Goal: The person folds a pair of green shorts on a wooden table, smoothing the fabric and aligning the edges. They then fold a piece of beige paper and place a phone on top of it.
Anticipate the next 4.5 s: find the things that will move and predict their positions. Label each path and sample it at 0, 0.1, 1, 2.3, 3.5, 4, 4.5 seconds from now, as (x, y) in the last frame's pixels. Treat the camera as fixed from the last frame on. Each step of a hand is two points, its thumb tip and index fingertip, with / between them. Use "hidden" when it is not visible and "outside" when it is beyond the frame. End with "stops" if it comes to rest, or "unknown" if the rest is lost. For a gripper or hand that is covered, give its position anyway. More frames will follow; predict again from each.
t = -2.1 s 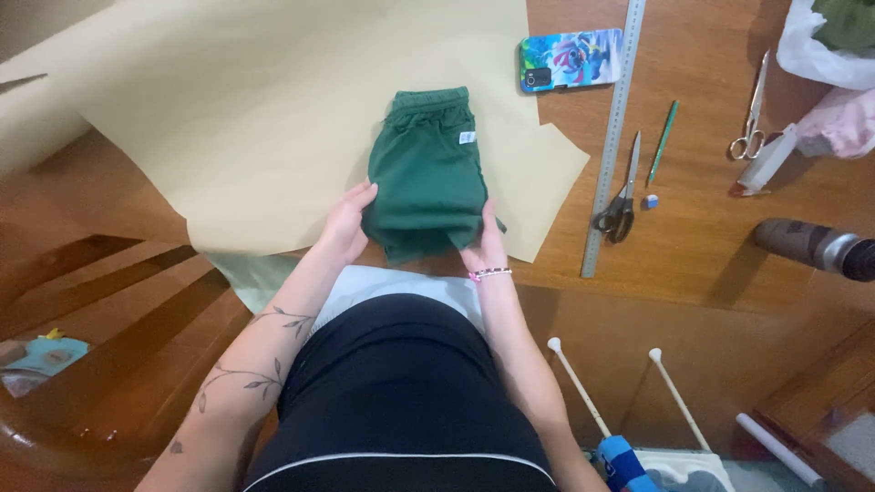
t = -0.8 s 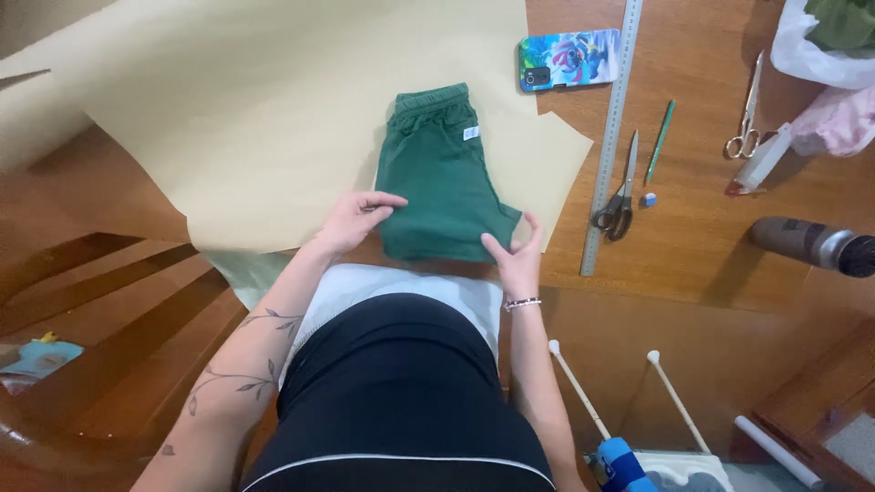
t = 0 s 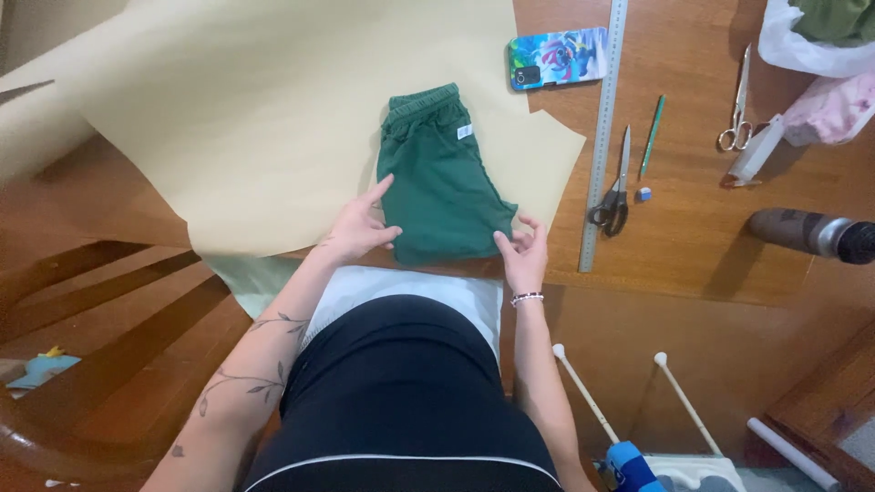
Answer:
green shorts: (437, 180) (437, 180) (477, 175) (498, 92) (429, 179) (423, 183) (444, 177)
left hand: (393, 234)/(390, 180) (393, 236)/(385, 177) (397, 185)/(384, 167) (359, 46)/(353, 46) (441, 265)/(450, 245) (433, 293)/(456, 272) (317, 221)/(301, 209)
right hand: (496, 235)/(522, 216) (497, 235)/(523, 217) (577, 187)/(585, 181) (663, 127)/(661, 121) (433, 166)/(458, 114) (431, 173)/(459, 97) (545, 250)/(572, 241)

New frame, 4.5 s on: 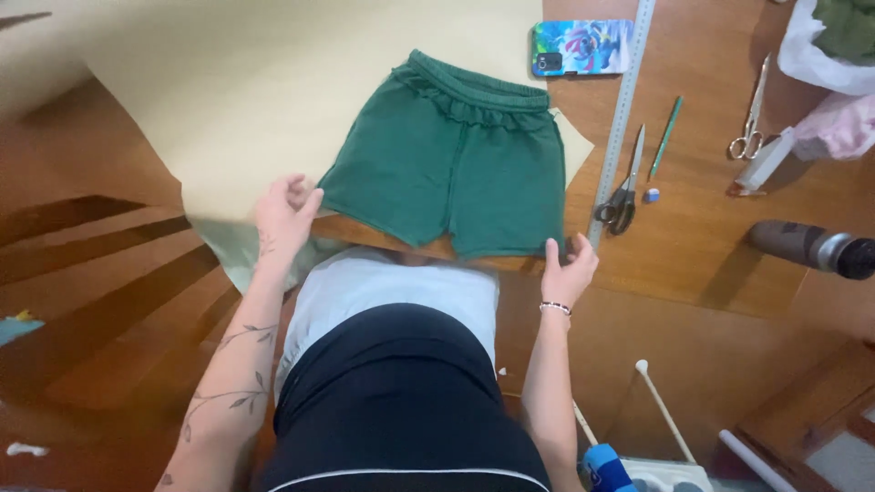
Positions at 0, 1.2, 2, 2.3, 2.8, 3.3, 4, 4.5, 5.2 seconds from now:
green shorts: (454, 157) (455, 162) (456, 161) (459, 157) (448, 262) (455, 183) (456, 183) (457, 187) (462, 166)
left hand: (319, 192)/(303, 178) (322, 202)/(309, 192) (325, 200)/(316, 202) (320, 172)/(331, 169) (233, 205)/(267, 167) (320, 105)/(334, 105) (345, 106)/(325, 102) (328, 117)/(315, 120) (326, 72)/(318, 80)
right hand: (549, 242)/(577, 235) (548, 247)/(567, 236) (550, 243)/(560, 244) (596, 218)/(587, 210) (650, 250)/(635, 239) (585, 191)/(578, 188) (581, 171)/(588, 177) (580, 177)/(604, 180) (623, 170)/(636, 169)

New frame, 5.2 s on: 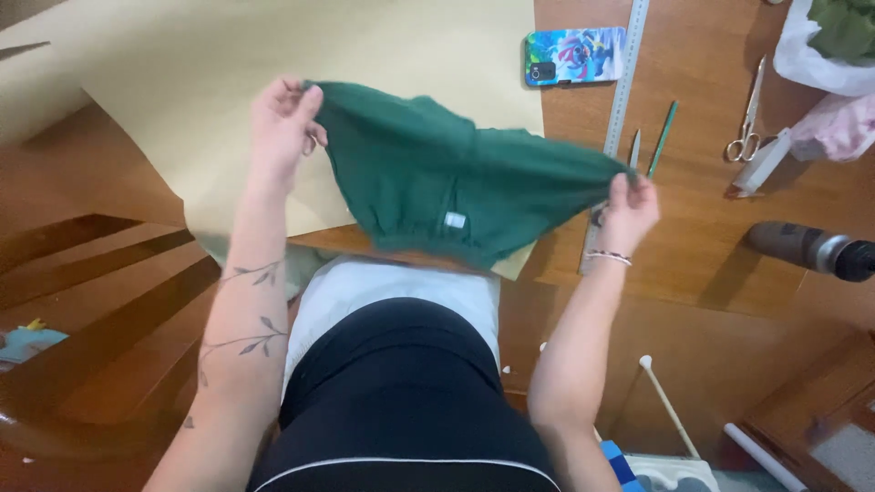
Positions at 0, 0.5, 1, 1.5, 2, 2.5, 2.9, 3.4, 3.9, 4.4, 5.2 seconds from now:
green shorts: (458, 178) (490, 96) (465, 107) (459, 108) (461, 108) (461, 106) (463, 109) (464, 106) (468, 110) (536, 237) (668, 90)
left hand: (319, 90)/(312, 98) (305, 109)/(308, 126) (429, 197)/(425, 182) (418, 180)/(415, 175) (415, 172)/(416, 178) (424, 194)/(415, 174) (411, 182)/(418, 181) (398, 111)/(392, 112) (447, 53)/(438, 49) (487, 270)/(462, 138) (555, 112)/(541, 89)
right hand: (621, 175)/(634, 174) (647, 201)/(627, 204) (474, 193)/(484, 178) (483, 188)/(483, 180) (476, 186)/(487, 185) (478, 194)/(478, 188) (481, 195)/(466, 190) (515, 147)/(518, 143) (524, 74)/(543, 75) (565, 270)/(570, 223) (734, 98)/(749, 75)

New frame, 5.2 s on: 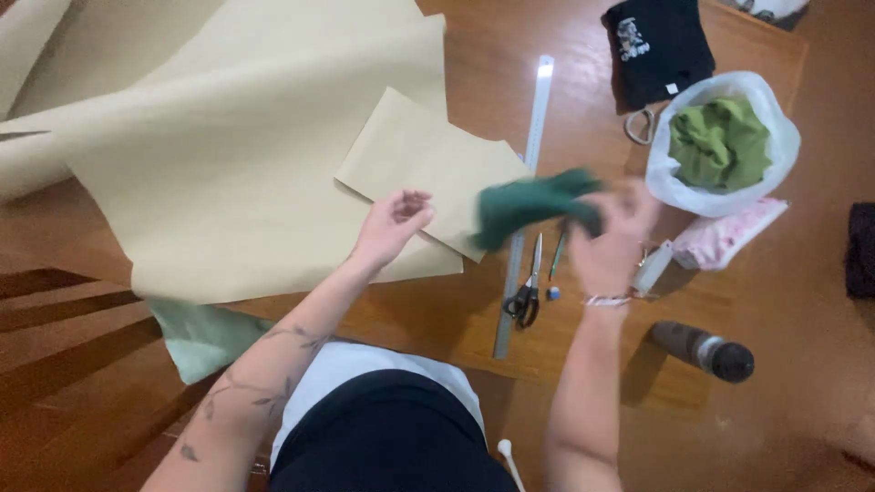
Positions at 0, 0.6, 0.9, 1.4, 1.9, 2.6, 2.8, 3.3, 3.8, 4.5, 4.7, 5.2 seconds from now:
green shorts: (536, 205) (586, 143) stops
beige paper pattern piece: (431, 164) (427, 167) (418, 177) (411, 184) (363, 185) (388, 201) (393, 190) (396, 200) (395, 194) (373, 172) (373, 167) (391, 192)
phone in a blue cartoon case: hidden hidden (482, 164) (482, 164) (482, 164) (482, 164) (482, 164) (482, 164) (482, 164) (479, 167) (454, 132) (393, 193)
left hand: (435, 216)/(429, 197) (345, 244)/(343, 238) (378, 243)/(377, 236) (393, 257)/(385, 237) (295, 183)/(347, 182) (367, 158)/(357, 141) (371, 154)/(354, 129) (404, 183)/(421, 170) (405, 183)/(402, 148) (394, 208)/(383, 146) (392, 208)/(382, 145) (349, 198)/(360, 132)
right hand: (576, 216)/(579, 201) (509, 190)/(524, 159) (500, 182)/(517, 157) (503, 209)/(520, 190) (409, 274)/(391, 271) (347, 287)/(360, 260) (387, 266)/(412, 247) (384, 273)/(413, 244) (385, 260)/(422, 241) (483, 197)/(475, 148) (443, 165)/(468, 121) (375, 205)/(412, 173)

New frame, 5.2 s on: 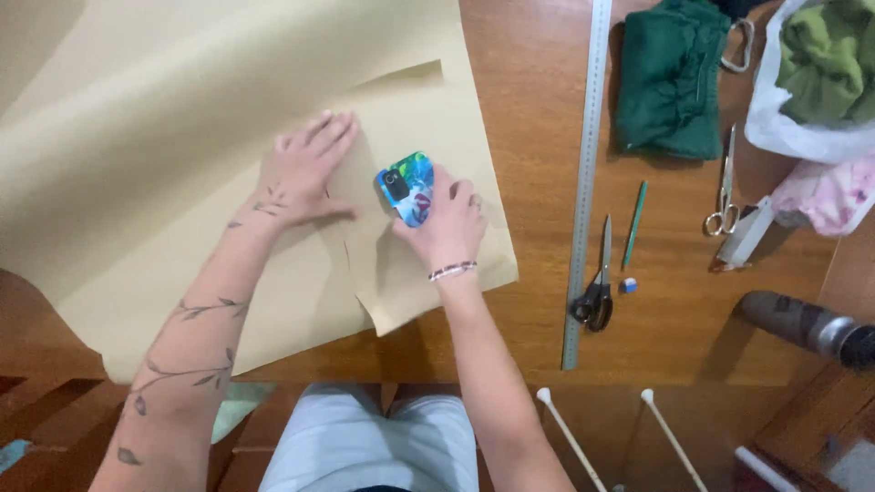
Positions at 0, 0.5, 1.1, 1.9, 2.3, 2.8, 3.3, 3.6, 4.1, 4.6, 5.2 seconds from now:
beige paper pattern piece: (417, 205) (423, 200) (437, 186) (438, 180) (438, 179) (440, 177) (436, 178) (438, 179) (433, 179) (439, 180) (427, 174)
phone in a blue cartoon case: (413, 195) (445, 199) stops
left hand: (359, 217)/(356, 123) (386, 104)/(364, 91) (420, 72)/(409, 71) (411, 72)/(404, 68) (399, 73)/(394, 72) (394, 70)/(390, 67) (395, 66)/(385, 66) (396, 65)/(391, 63) (387, 65)/(384, 65) (410, 69)/(402, 61) (422, 67)/(409, 65)
right hand: (395, 221)/(437, 169) (444, 299)/(489, 273) (445, 291)/(510, 272) (468, 288)/(513, 275) (503, 266)/(533, 269) (515, 266)/(537, 267) (525, 270)/(524, 267) (527, 268)/(524, 265) (530, 271)/(528, 267) (529, 266)/(531, 277) (526, 271)/(536, 280)

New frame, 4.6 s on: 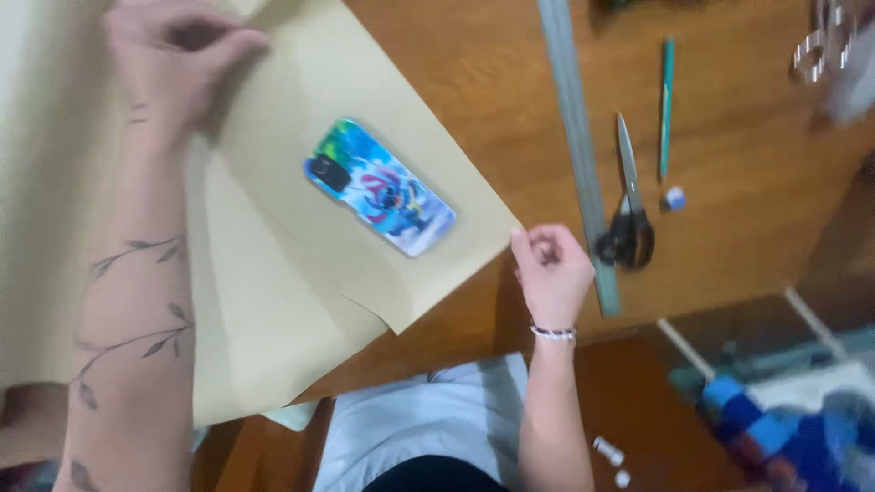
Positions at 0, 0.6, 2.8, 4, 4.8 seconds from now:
beige paper pattern piece: (362, 171) (347, 167) (389, 186) (382, 228) (393, 226)
left hand: (265, 32)/(247, 27) (270, 27)/(251, 33) (174, 213)/(141, 198) (289, 222)/(259, 201) (371, 305)/(357, 289)
right hand: (518, 231)/(524, 245) (518, 235)/(532, 244) (413, 297)/(462, 245) (395, 314)/(427, 268) (404, 305)/(432, 264)

